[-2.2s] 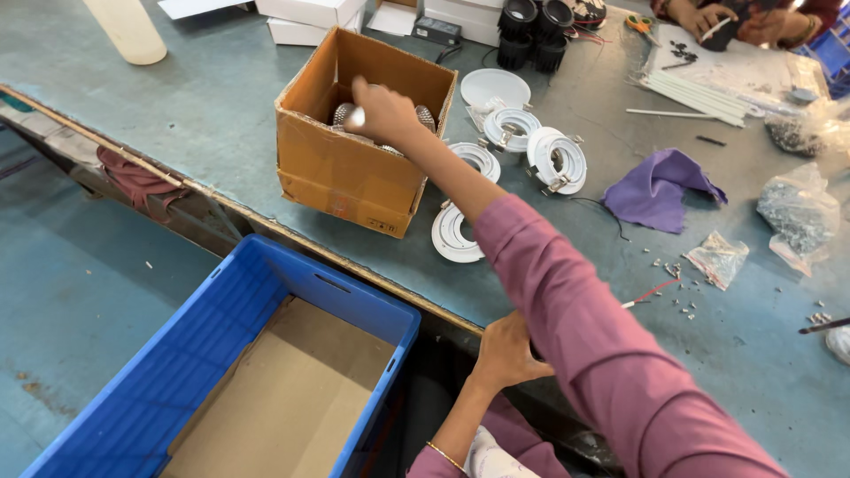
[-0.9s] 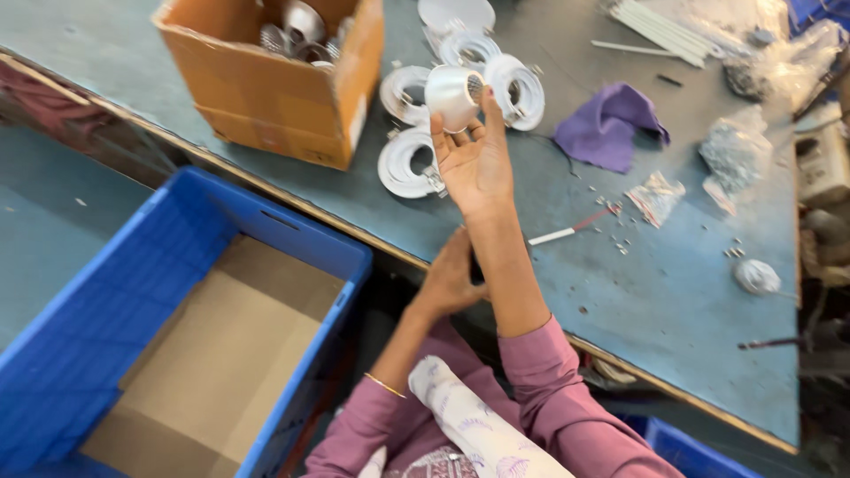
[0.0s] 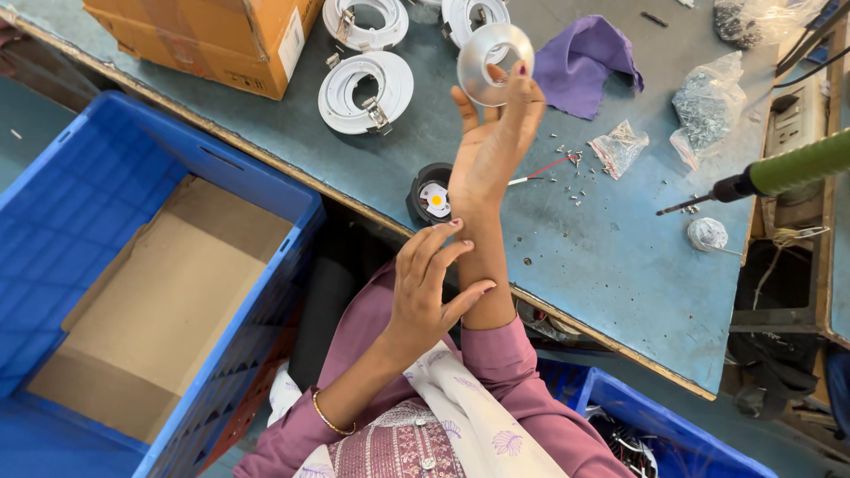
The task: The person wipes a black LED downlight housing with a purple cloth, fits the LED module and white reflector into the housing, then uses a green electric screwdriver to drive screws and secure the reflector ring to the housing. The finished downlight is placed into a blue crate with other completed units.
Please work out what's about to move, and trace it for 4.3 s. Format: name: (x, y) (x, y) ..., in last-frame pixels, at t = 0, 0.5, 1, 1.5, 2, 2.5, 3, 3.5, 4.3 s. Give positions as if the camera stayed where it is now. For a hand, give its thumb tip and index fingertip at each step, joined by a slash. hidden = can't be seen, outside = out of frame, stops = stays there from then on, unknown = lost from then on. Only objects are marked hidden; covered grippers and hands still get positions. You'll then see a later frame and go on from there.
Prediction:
silver reflector cup: (494, 64) (509, 69) (508, 79) (500, 83) (505, 100) (507, 104) (521, 101) (500, 105) (487, 107)
left hand: (485, 285)/(463, 253) (492, 286)/(475, 259) (493, 290)/(480, 271) (498, 297)/(483, 285) (507, 304)/(495, 286) (509, 309)/(497, 284) (496, 302)/(483, 300) (484, 267)/(493, 247) (509, 288)/(504, 242)
right hand: (526, 85)/(518, 73) (537, 87)/(531, 80) (534, 94)/(528, 87) (527, 97)/(520, 90) (535, 114)/(526, 107) (540, 117)/(531, 111) (559, 111)/(532, 99) (541, 111)/(500, 108) (533, 108)/(487, 105)

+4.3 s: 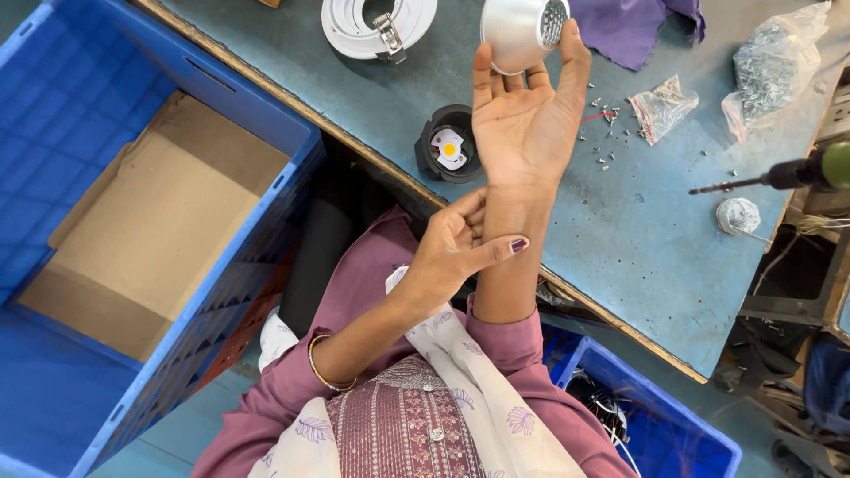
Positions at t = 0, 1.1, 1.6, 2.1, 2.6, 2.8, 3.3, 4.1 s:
silver reflector cup: (523, 28) (540, 26) (570, 34) (548, 21) (524, 32) (531, 35) (477, 47) (477, 54)
left hand: (517, 245)/(519, 194) (492, 216)/(491, 188) (456, 177)/(499, 185) (479, 251)/(513, 194) (460, 219)/(483, 194) (431, 187)/(481, 193) (419, 167)/(435, 172) (481, 285)/(503, 249)
right hand: (580, 35)/(523, 26) (580, 52)/(566, 25) (587, 67)/(589, 51) (596, 54)/(579, 24) (557, 65)/(553, 42) (551, 68)/(550, 53) (522, 55)/(482, 49) (520, 60)/(488, 55)

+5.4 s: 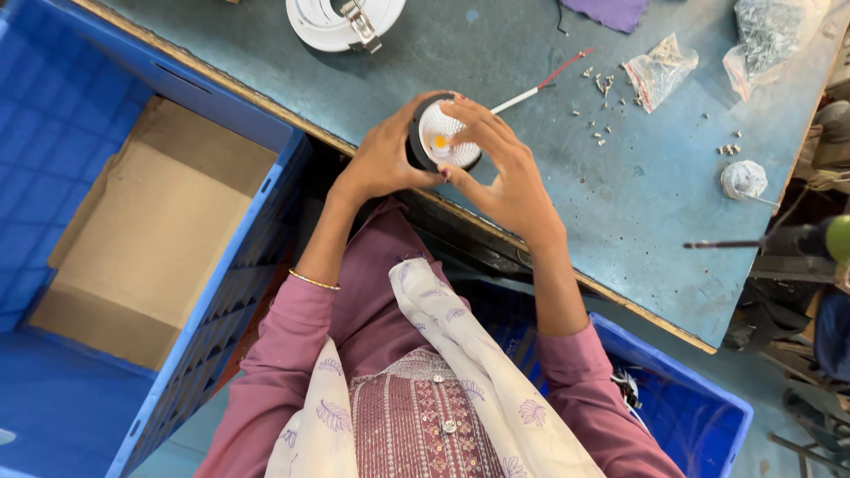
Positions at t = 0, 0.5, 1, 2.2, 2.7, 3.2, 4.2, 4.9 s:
silver reflector cup: (449, 134) (449, 141) (450, 138) (451, 124) (457, 115) (432, 122) hidden hidden
black LED housing with wire: (441, 137) (442, 142) (443, 139) (446, 130) (452, 123) (443, 128) (617, 181) (541, 191)
white trim ring with spring clips: (345, 12) (345, 12) (345, 12) (345, 12) outside (622, 108) (556, 194) (558, 195)
left hand: (445, 180)/(441, 95) (439, 185)/(438, 99) (440, 183)/(439, 100) (458, 165)/(439, 88) (461, 158)/(445, 79) (448, 164)/(424, 91) (506, 248)/(483, 134) (498, 243)/(507, 147)
right hand: (443, 170)/(451, 134) (436, 177)/(446, 129) (433, 170)/(452, 119) (416, 83)/(457, 49) (387, 36)/outside (521, 197)/(542, 159) (540, 205)/(588, 144) (505, 223)/(519, 147)

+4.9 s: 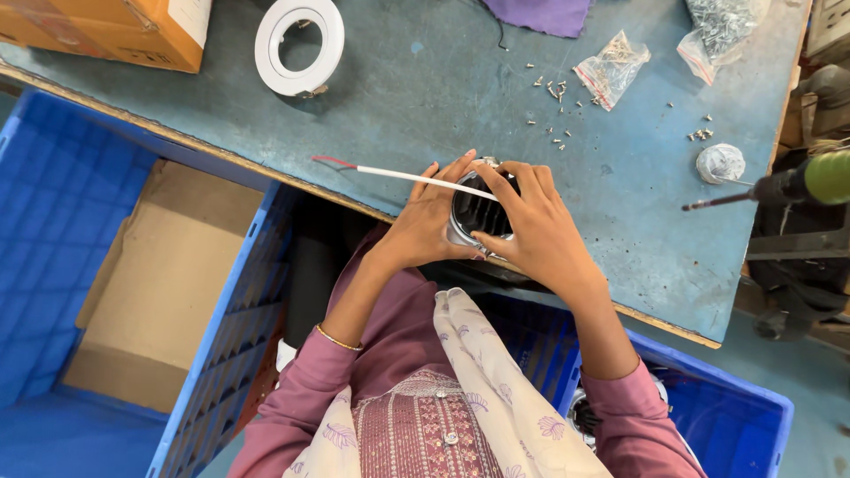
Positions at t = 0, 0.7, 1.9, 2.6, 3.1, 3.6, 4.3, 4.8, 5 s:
black LED housing with wire: (483, 207) (493, 208) (498, 203) stops
green electric screwdriver: (821, 179) (821, 179) (821, 179) (821, 179) (834, 110) (843, 201) (826, 144) outside outside
small silver screw: hidden hidden (570, 145) (606, 175) (629, 177) (650, 231) (632, 226) (648, 215) (651, 215)
left hand: (481, 259)/(473, 163) (490, 258)/(481, 162) (487, 250)/(493, 160) (472, 234)/(470, 142) (475, 224)/(468, 141) (477, 213)/(473, 149) (477, 208)/(476, 155) (470, 199)/(476, 155) (469, 197)/(475, 155)
right hand: (478, 239)/(477, 163) (486, 244)/(481, 162) (576, 147)/(576, 140) (618, 165)/(614, 156) (642, 171)/(634, 168) (661, 231)/(658, 223) (629, 214)/(646, 218) (639, 209)/(654, 209) (644, 218)/(652, 211)

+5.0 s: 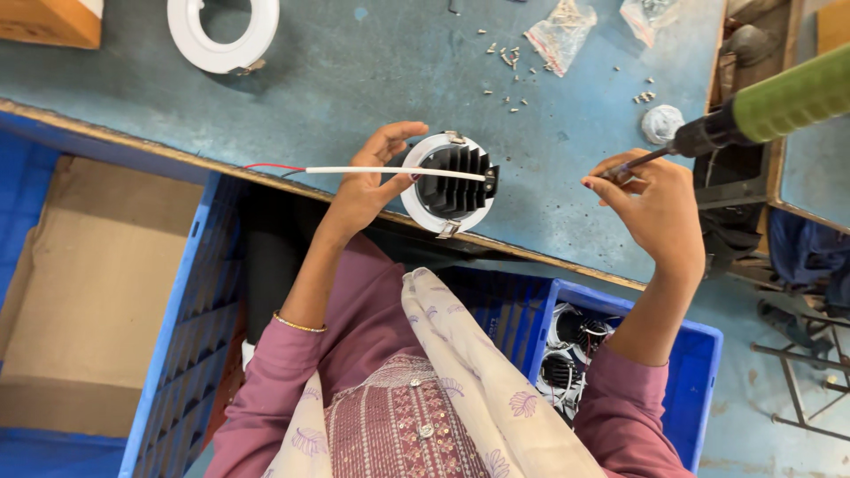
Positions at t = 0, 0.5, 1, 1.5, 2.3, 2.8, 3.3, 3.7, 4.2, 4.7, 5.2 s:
black LED housing with wire: (453, 182) (452, 180) (451, 176) (443, 170) (444, 174) (442, 174) (439, 173) (438, 174) (435, 175) (431, 178) (421, 179)
green electric screwdriver: (789, 100) (769, 94) (775, 107) (742, 201) (739, 270) (740, 264) (742, 264) (745, 262) (741, 260) (744, 247) (748, 261)
small silver screw: (594, 178) (573, 172) (556, 183) (499, 212) (477, 213) hidden hidden hidden hidden hidden hidden
left hand: (419, 173)/(421, 129) (416, 166)/(419, 129) (413, 230)/(396, 223) (535, 121)/(489, 136) (543, 132)/(487, 147) (545, 129)/(490, 147) (547, 127)/(491, 146) (547, 127)/(494, 147) (549, 128)/(497, 148) (556, 131)/(494, 138) (557, 138)/(500, 135)
right hand: (588, 181)/(594, 174) (669, 179)/(703, 94) outside/(820, 70) outside/(772, 192) (778, 354)/(747, 226) (798, 343)/(765, 221) (793, 334)/(758, 218) (798, 332)/(765, 215) (791, 330)/(759, 216) (794, 308)/(761, 198) (771, 324)/(734, 211)

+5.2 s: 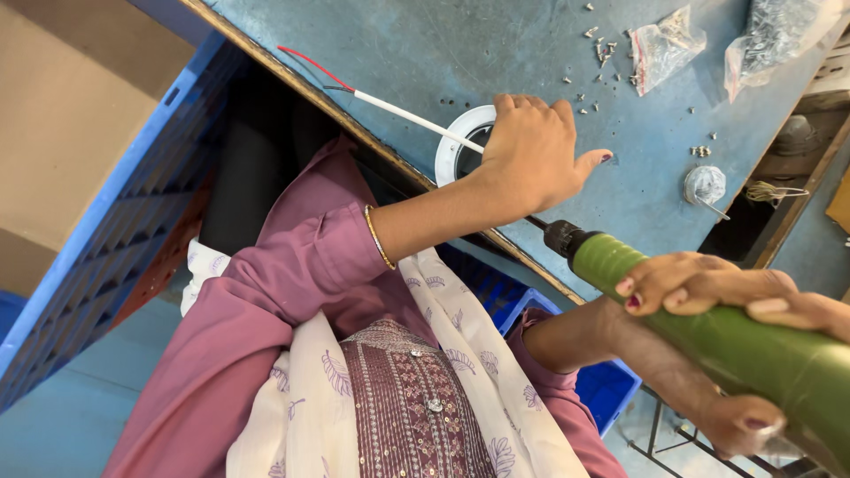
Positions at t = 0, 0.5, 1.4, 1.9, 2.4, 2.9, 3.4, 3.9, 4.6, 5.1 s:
black LED housing with wire: (479, 153) (520, 164) (520, 164) (520, 164) (520, 164) (520, 164) (520, 164) (530, 151) (535, 166) (535, 154)
white trim ring with spring clips: (482, 159) (495, 161) (495, 161) (495, 161) (495, 161) (495, 161) (495, 161) (516, 156) (515, 171) (517, 156)
green electric screwdriver: (728, 339) (787, 318) (794, 346) (776, 316) (784, 293) (794, 281) (787, 298) (771, 281) (733, 283) (768, 247)
small silver screw: hidden hidden hidden (508, 185) (497, 188) (504, 185) (500, 175) (482, 168) hidden hidden
left hand: (603, 154)/(546, 126) (587, 61)/(576, 54) (588, 56)/(583, 56) (506, 185)/(499, 158) (487, 189)/(482, 154) (494, 189)/(487, 155) (582, 149)/(599, 93) (589, 172)/(604, 171) (603, 162)/(593, 166) (597, 144)/(589, 148)
right hand: (769, 426)/(772, 305) outside outside outside outside outside outside (757, 332)/(796, 222) (724, 329)/(770, 234) (732, 264)/(787, 187)

